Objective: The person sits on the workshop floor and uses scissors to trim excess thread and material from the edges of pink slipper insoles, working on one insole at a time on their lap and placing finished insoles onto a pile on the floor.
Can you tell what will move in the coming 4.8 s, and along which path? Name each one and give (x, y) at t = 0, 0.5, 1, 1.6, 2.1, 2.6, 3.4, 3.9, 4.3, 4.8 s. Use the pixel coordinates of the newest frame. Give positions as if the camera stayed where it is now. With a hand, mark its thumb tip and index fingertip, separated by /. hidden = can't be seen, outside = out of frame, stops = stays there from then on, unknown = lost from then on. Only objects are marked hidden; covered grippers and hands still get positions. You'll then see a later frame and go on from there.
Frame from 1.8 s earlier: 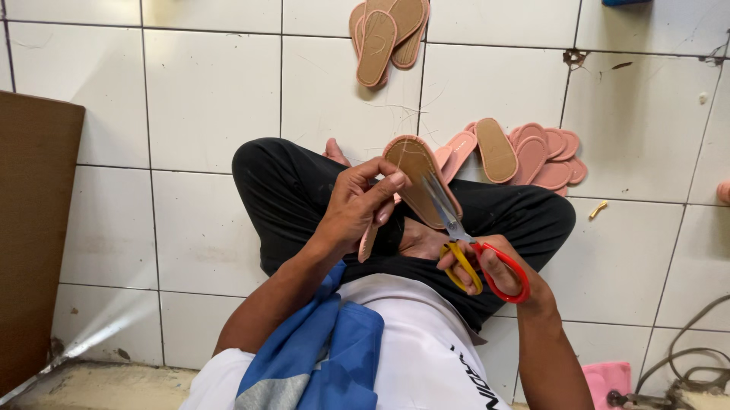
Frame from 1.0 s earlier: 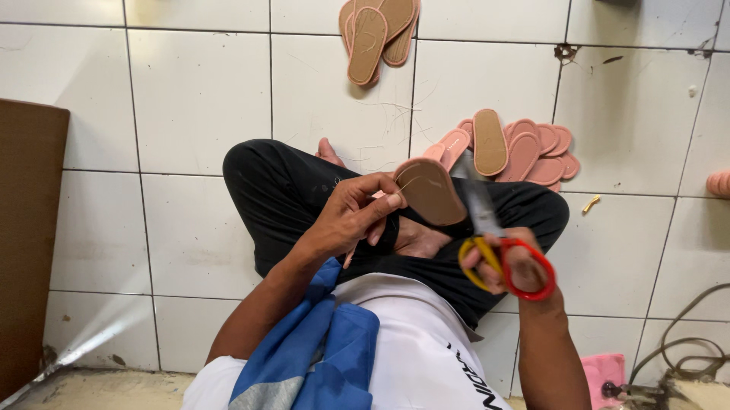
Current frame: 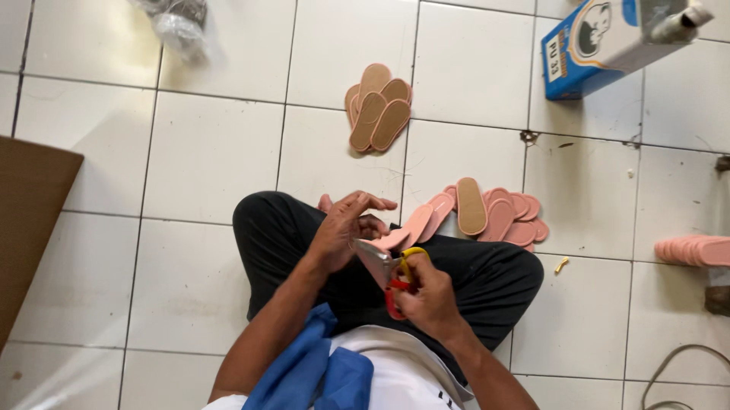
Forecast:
scissors with red and yellow handles: (392, 271) (452, 246) (460, 230) (437, 288) (434, 288) (433, 289) (426, 278) (450, 279) (485, 228) (441, 243)
pink insole with tan underside: (374, 262) (415, 263) (424, 244) (417, 217) (417, 225) (418, 227) (423, 221) (417, 217) (427, 226) (410, 237)
pink insole with tan underside: hidden (366, 324) (357, 287) (357, 269) (355, 272) (355, 273) (362, 269) (361, 267) (357, 276) (352, 287)
bunch of thread-linked pink insoles: (488, 215) (493, 216) (471, 214) (475, 209) stops
left hand: (364, 202)/(379, 210) (345, 292)/(342, 304) (386, 228)/(400, 238) (371, 206)/(390, 210) (371, 211)/(390, 215) (371, 213)/(390, 213) (372, 212)/(395, 208) (370, 209)/(391, 207) (392, 232)/(402, 231) (399, 231)/(406, 230)
right hand: (389, 284)/(400, 269) (435, 263)/(437, 244) (442, 240)/(452, 227) (471, 299)/(423, 320) (462, 288)/(434, 318) (466, 291)/(427, 326) (461, 278)/(420, 312) (473, 292)/(438, 301) (452, 249)/(449, 238) (436, 259)/(424, 263)

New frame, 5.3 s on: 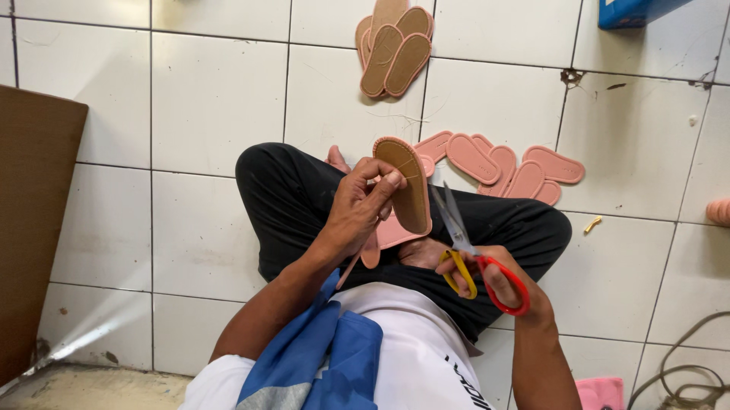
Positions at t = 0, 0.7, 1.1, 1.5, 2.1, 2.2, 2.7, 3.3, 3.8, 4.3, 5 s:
scissors with red and yellow handles: (468, 251) (471, 227) (458, 153) (406, 217) (500, 201) (497, 206) (493, 222) (461, 259) (455, 260) (453, 257) (451, 253)
pink insole with tan underside: (405, 186) (407, 195) (418, 113) (401, 90) stops
pink insole with tan underside: (351, 265) (358, 261) (358, 262) (377, 240) (443, 204) (443, 195) (441, 194) (438, 175) (441, 184) (444, 184) (451, 191)
pink insole with tan underside: hidden hidden hidden hidden (395, 224) (395, 229) (388, 224) (380, 217) hidden hidden hidden
left hand: (395, 175)/(399, 182) (394, 189)/(400, 199) (380, 183)/(389, 186) (380, 153)/(390, 159) (398, 189)/(417, 170) (404, 190)/(424, 171) (401, 180)/(423, 194) (383, 156)/(405, 167) (388, 163)/(407, 179) (389, 167)/(409, 181) (394, 172)/(417, 176)
right hand: (493, 266)/(446, 273) (463, 238)/(450, 241) (425, 175)/(435, 173) (367, 253)/(387, 225) (466, 211)/(476, 199) (468, 209)/(482, 199) (469, 218)/(501, 209) (495, 280)/(441, 281) (495, 269)/(438, 295) (488, 269)/(446, 291) (493, 263)/(453, 281)

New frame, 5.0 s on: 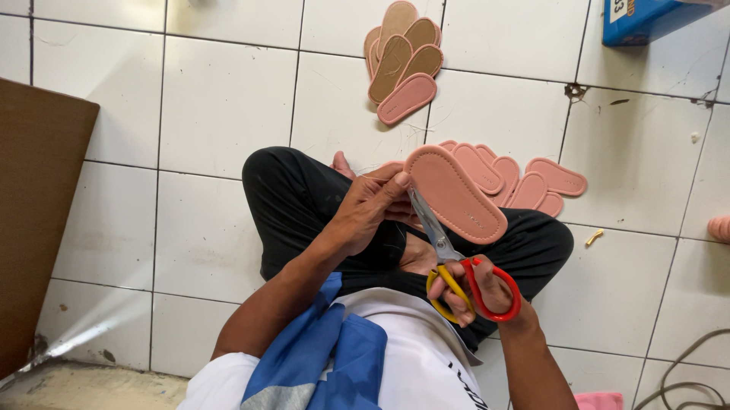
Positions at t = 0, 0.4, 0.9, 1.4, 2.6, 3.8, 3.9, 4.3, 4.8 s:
scissors with red and yellow handles: (453, 257) (521, 230) (526, 215) (476, 216) (486, 225) (458, 174) (416, 221) (491, 241) (447, 221)
pink insole with tan underside: (455, 195) (458, 204) (451, 204) (435, 216) (422, 201) (435, 70) (420, 68) (409, 76) (409, 76)
pink insole with tan underside: hidden hidden (415, 238) (397, 252) (386, 249) (379, 231) (380, 225) (447, 224) (405, 235)
pink insole with tan underside: hidden hidden hidden hidden hidden hidden hidden (383, 247) (355, 265)
left hand: (399, 175)/(422, 180) (407, 181)/(426, 195) (416, 210)/(429, 195) (434, 220)/(448, 210) (407, 189)/(412, 199) (358, 149)/(378, 150) (359, 149)/(377, 148) (405, 244)/(414, 244) (350, 205)/(376, 200)
right hand: (495, 267)/(454, 286) (491, 254)/(493, 234) (491, 230)/(479, 225) (471, 230)/(457, 242) (469, 258)/(458, 231) (446, 178)/(451, 168) (397, 247)/(418, 198) (458, 244)/(476, 232) (430, 229)/(436, 217)

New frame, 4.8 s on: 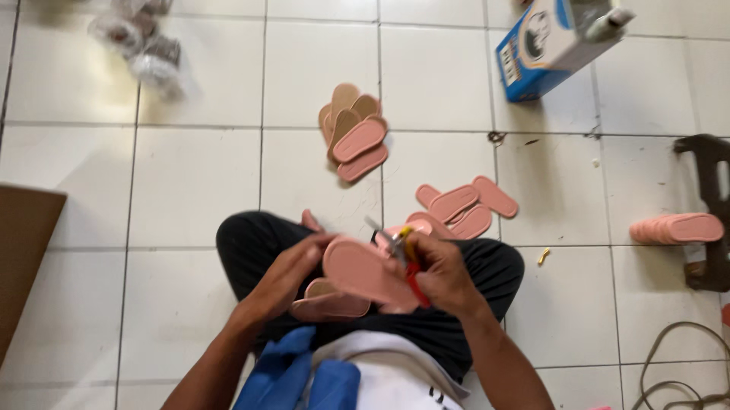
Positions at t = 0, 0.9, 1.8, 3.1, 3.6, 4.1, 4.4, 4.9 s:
scissors with red and yellow handles: (404, 254) (415, 285) (418, 288) (466, 236) (439, 267) (430, 278) (436, 269) (422, 199)
pink insole with tan underside: (370, 272) (396, 225) (402, 220) (414, 242) (381, 237) (381, 240) (384, 244) (378, 168)
pink insole with tan underside: (328, 306) (346, 285) (346, 286) (354, 287) (357, 284) (356, 288) (355, 291) (350, 286)
left hand: (318, 251)/(341, 245) (348, 208)/(366, 212) (342, 209)/(363, 217) (383, 250)/(391, 249) (373, 228)/(381, 231) (371, 235)/(374, 239) (368, 235)/(372, 244) (347, 231)/(354, 235)
right hand: (391, 263)/(394, 253) (440, 287)/(404, 320) (445, 292)/(417, 312) (447, 250)/(438, 251) (440, 281)/(419, 277) (444, 286)/(419, 302) (461, 270)/(431, 289) (399, 211)/(411, 209)

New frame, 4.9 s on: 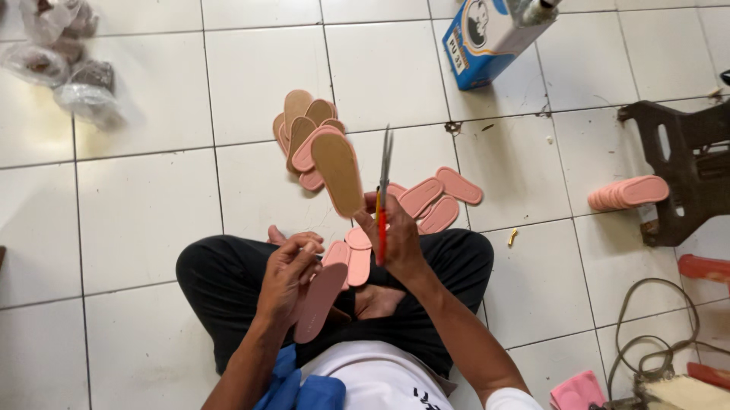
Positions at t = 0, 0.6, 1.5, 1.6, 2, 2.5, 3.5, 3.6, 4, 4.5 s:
scissors with red and yellow handles: (381, 203) (359, 267) (473, 291) (476, 292) (466, 290) (464, 232) (403, 230) (398, 221) (433, 239) (393, 289)
pink insole with tan underside: (314, 179) (314, 179) (314, 179) (329, 162) (293, 146) stops
pink insole with tan underside: (308, 150) (308, 150) (308, 150) (318, 146) (302, 128) stops
pink insole with tan underside: (338, 173) (388, 140) (388, 140) (388, 140) (389, 138) (350, 137) stops
pink insole with tan underside: (319, 302) (324, 279) (432, 319) (435, 321) (421, 308) (429, 233) (368, 251) (368, 244) (357, 214) (364, 220)
bunch of thread-linked pink insoles: (427, 205) (427, 205) (427, 205) (427, 205) (427, 205) (423, 192) (319, 261) (310, 267) (314, 271) (316, 257)
left hand: (309, 246)/(318, 249) (311, 227)/(322, 226) (349, 206)/(349, 180) (343, 197)/(333, 158) (392, 167)/(407, 140) (398, 200)/(415, 216) (289, 249)/(310, 231) (307, 235)/(334, 231) (306, 211)/(333, 216) (312, 215)/(336, 224)
right hand: (359, 218)/(371, 213) (328, 291)/(346, 270) (441, 303)/(452, 296) (446, 303)/(454, 295) (438, 302)/(445, 295) (447, 231)/(454, 223) (381, 239)/(386, 231) (377, 232)/(384, 225) (410, 266)/(415, 240) (424, 291)/(385, 325)

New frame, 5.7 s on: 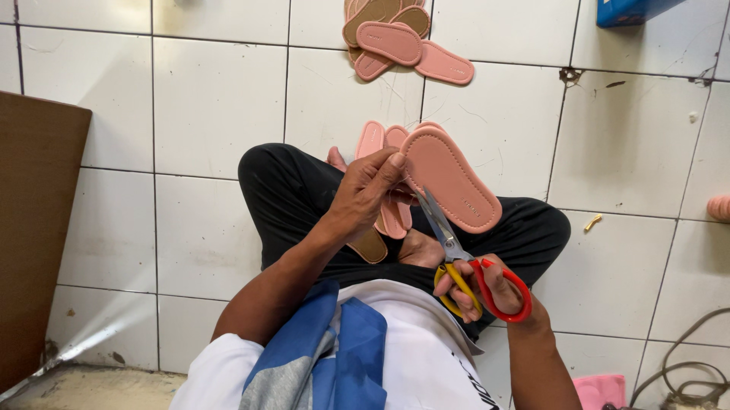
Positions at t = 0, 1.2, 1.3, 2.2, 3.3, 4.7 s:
scissors with red and yellow handles: (461, 256) (454, 251) (467, 255) (516, 204) (490, 204) (511, 99)
pink insole with tan underside: (451, 180) (459, 181) (458, 178) (463, 205) (454, 204) (437, 92)
left hand: (396, 156)/(416, 171) (400, 163)/(421, 174) (397, 159)/(420, 170) (410, 187)/(434, 182) (430, 202)/(432, 202) (356, 157)/(366, 155)
right hand: (496, 266)/(450, 292) (494, 263)/(452, 282) (500, 275)/(452, 283) (498, 221)/(480, 225) (482, 218)/(465, 224) (480, 110)/(478, 111)

